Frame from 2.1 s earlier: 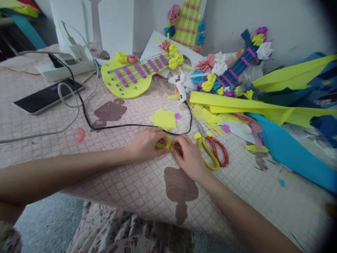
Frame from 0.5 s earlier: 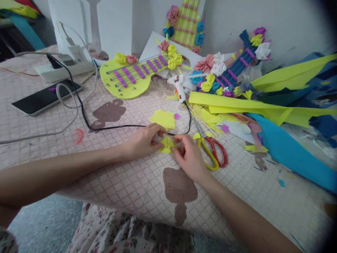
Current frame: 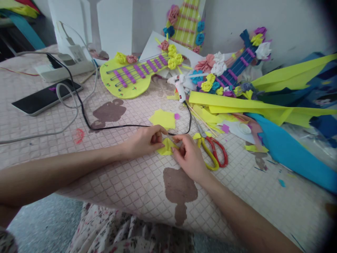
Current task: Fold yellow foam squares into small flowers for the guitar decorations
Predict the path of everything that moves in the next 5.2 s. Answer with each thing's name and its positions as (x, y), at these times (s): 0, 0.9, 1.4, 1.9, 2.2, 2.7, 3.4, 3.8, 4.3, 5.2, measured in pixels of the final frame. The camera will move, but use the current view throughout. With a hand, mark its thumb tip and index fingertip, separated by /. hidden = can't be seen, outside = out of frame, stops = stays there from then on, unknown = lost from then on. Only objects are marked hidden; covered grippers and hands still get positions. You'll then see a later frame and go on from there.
yellow foam square: (166, 146) (166, 148) (166, 143) (170, 139) (169, 143) (167, 143) (167, 147) stops
left hand: (162, 145)/(167, 136) (161, 143)/(167, 139) (162, 140)/(165, 134) (169, 146)/(166, 142) (168, 141)/(166, 139) (167, 143)/(165, 133) (161, 149)/(163, 151) (159, 147)/(161, 148) (160, 148)/(159, 150) (161, 145)/(159, 148)
right hand: (175, 148)/(174, 140) (177, 147)/(174, 141) (178, 144)/(179, 134) (177, 145)/(181, 129) (177, 147)/(178, 131) (172, 152)/(169, 150) (174, 152)/(171, 153) stops

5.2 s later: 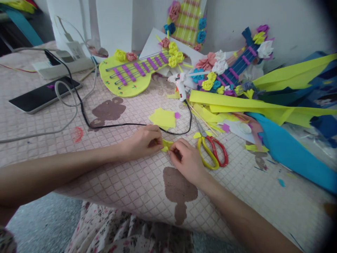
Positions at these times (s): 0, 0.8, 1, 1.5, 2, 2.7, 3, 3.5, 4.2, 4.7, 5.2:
right hand: (171, 151)/(172, 155) (169, 156)/(171, 154) (170, 154)/(171, 155) (172, 152)/(172, 154) (172, 151)/(172, 153) (172, 150)/(172, 153) (171, 150)/(172, 153) (171, 151)/(172, 153) (170, 152)/(169, 148) (171, 151)/(170, 146) (169, 153)/(169, 149)

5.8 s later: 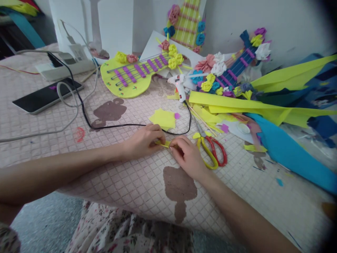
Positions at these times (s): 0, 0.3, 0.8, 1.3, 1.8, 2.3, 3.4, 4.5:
left hand: (162, 147)/(164, 145) (163, 144)/(164, 144) (161, 139)/(161, 141) (161, 139)/(162, 140) (161, 140)/(163, 139) (165, 141)/(167, 142) (164, 136)/(164, 138) (165, 135)/(165, 136)
right hand: (173, 149)/(171, 150) (172, 148)/(171, 150) (174, 143)/(174, 146) (173, 143)/(173, 144) (173, 143)/(173, 144) (171, 145)/(171, 143) (177, 138)/(171, 142) (174, 141)/(174, 146)

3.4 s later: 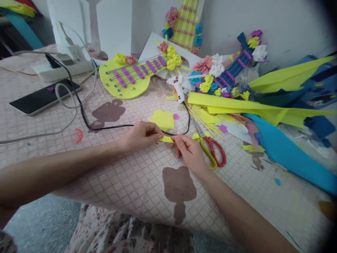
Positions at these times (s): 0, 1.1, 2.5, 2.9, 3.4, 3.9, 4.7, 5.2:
yellow foam square: (166, 139) (165, 140) (202, 134) (198, 137) stops
red and yellow scissors: (207, 145) (207, 145) (221, 136) (202, 143) (215, 144) (210, 146) stops
yellow foam square: (163, 119) (163, 119) (163, 119) (163, 119) (163, 119) (166, 120) (175, 147) (173, 148)
left hand: (163, 137)/(163, 138) (164, 136)/(164, 137) (199, 134)/(198, 136) (200, 136)/(200, 136) (163, 120)/(165, 119) (163, 124)/(163, 127) (167, 145)/(169, 147) (165, 145)/(171, 141)
right hand: (176, 139)/(170, 143) (173, 142)/(173, 147) (225, 144)/(232, 138) (209, 150)/(213, 143) (194, 145)/(192, 145) (179, 151)/(176, 154) (186, 151)/(181, 146) (185, 153)/(179, 146)

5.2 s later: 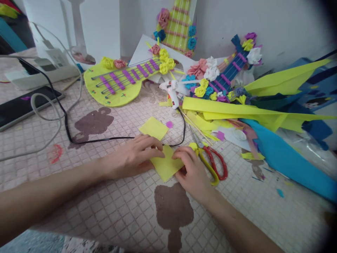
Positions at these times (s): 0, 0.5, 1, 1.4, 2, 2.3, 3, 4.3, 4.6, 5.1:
yellow foam square: (166, 164) (164, 167) (164, 172) (162, 172) (163, 169) stops
left hand: (157, 161)/(164, 157) (155, 164)/(156, 168) (155, 175)/(154, 181) (151, 172)/(152, 175) (157, 163)/(156, 166) (153, 167)/(158, 167) (155, 165)/(156, 168) (154, 165)/(155, 167) (154, 165)/(155, 168) (156, 165)/(159, 168)
right hand: (180, 168)/(173, 160) (179, 168)/(173, 170) (177, 173)/(171, 174) (174, 174)/(169, 176) (169, 172)/(169, 174) (168, 171)/(171, 173) (169, 170)/(170, 172) (169, 169)/(171, 172) (169, 169)/(170, 172) (169, 169)/(168, 171)

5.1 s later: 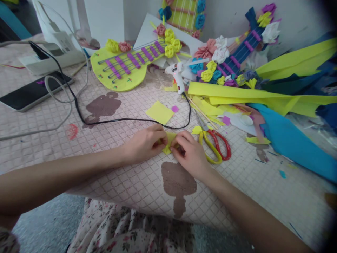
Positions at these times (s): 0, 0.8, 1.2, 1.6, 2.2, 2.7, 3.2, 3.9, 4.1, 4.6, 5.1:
left hand: (162, 143)/(164, 146) (161, 145)/(164, 146) (163, 149)/(169, 142) (159, 150)/(158, 153) (163, 146)/(160, 147) (160, 144)/(160, 146) stops
right hand: (174, 148)/(173, 149) (171, 155)/(173, 149) (174, 150)/(174, 143) (177, 155)/(175, 156) (174, 149)/(175, 151) (174, 149)/(175, 150) (173, 149)/(174, 151) (174, 151)/(175, 153) (174, 150)/(176, 152) (174, 149)/(175, 151) (175, 149)/(175, 149)

